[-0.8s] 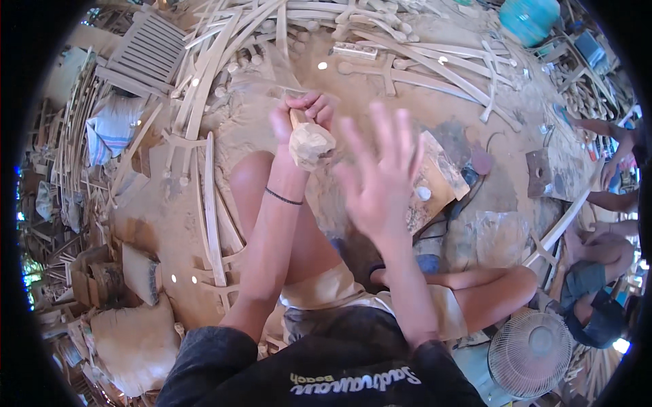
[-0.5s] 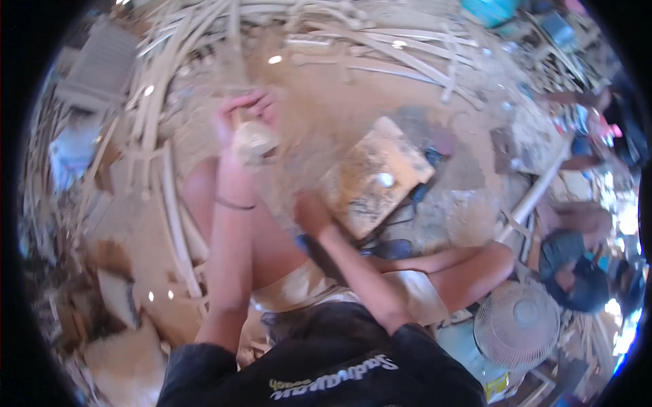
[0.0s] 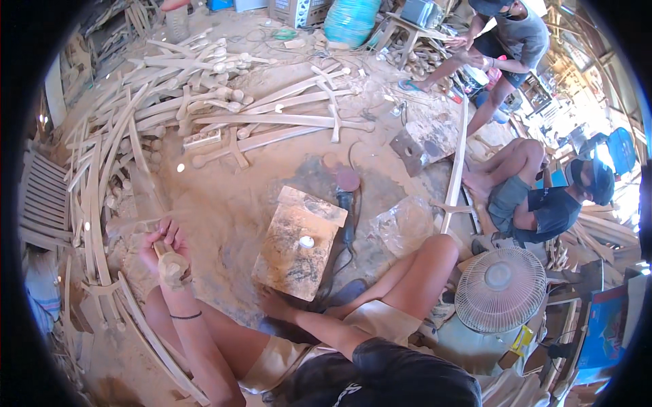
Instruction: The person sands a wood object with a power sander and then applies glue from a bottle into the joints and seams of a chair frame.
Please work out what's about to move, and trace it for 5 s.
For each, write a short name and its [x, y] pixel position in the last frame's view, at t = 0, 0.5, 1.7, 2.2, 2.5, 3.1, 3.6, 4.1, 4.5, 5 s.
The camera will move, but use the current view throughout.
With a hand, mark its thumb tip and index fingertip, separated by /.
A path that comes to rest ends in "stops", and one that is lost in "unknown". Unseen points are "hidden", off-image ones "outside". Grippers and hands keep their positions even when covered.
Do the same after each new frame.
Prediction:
white glue bottle: [306, 242] [306, 242] [306, 242] [306, 242] [306, 242] [306, 242] [306, 242] [306, 242] [307, 233] [246, 301]
left hand: [156, 234]/[159, 234] [162, 229]/[165, 229] [173, 227]/[169, 231] [167, 227]/[166, 231] [166, 226]/[167, 231] [157, 241]/[158, 237] [161, 236]/[157, 233] [152, 248]/[144, 237] [160, 243]/[149, 229] [163, 239]/[153, 225]
right hand: [262, 308]/[262, 301] [268, 307]/[266, 298] [223, 291]/[212, 273] [213, 309]/[205, 269] [216, 294]/[208, 250] [316, 254]/[330, 239] [216, 297]/[198, 251] [320, 232]/[325, 215] [300, 238]/[304, 228] [246, 313]/[252, 288]

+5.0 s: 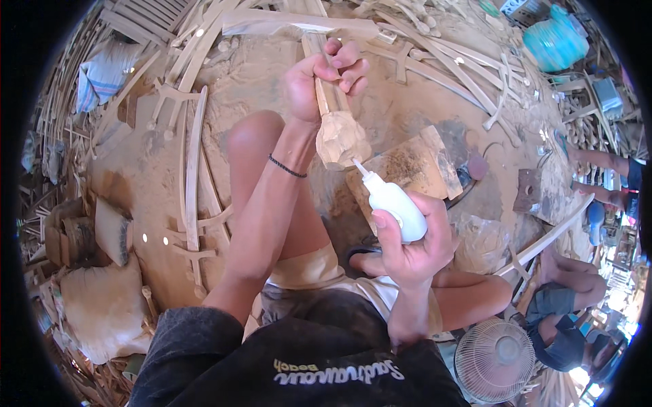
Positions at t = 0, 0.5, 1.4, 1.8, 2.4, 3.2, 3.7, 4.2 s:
white glue bottle: [394, 207] [391, 201] [395, 203] [414, 180] stops
left hand: [330, 73]/[328, 52] [327, 71]/[326, 54] [323, 69]/[321, 57] [311, 63]/[304, 56] [295, 65]/[296, 50] [306, 64]/[307, 52] [329, 62]/[317, 62] [333, 66]/[324, 62]
right hand: [369, 214]/[402, 197] [364, 202]/[398, 191] [376, 204]/[401, 193] [411, 183]/[419, 179] [318, 185]/[316, 177] [336, 167]/[334, 165] [375, 144]/[395, 114] [350, 177]/[395, 121]

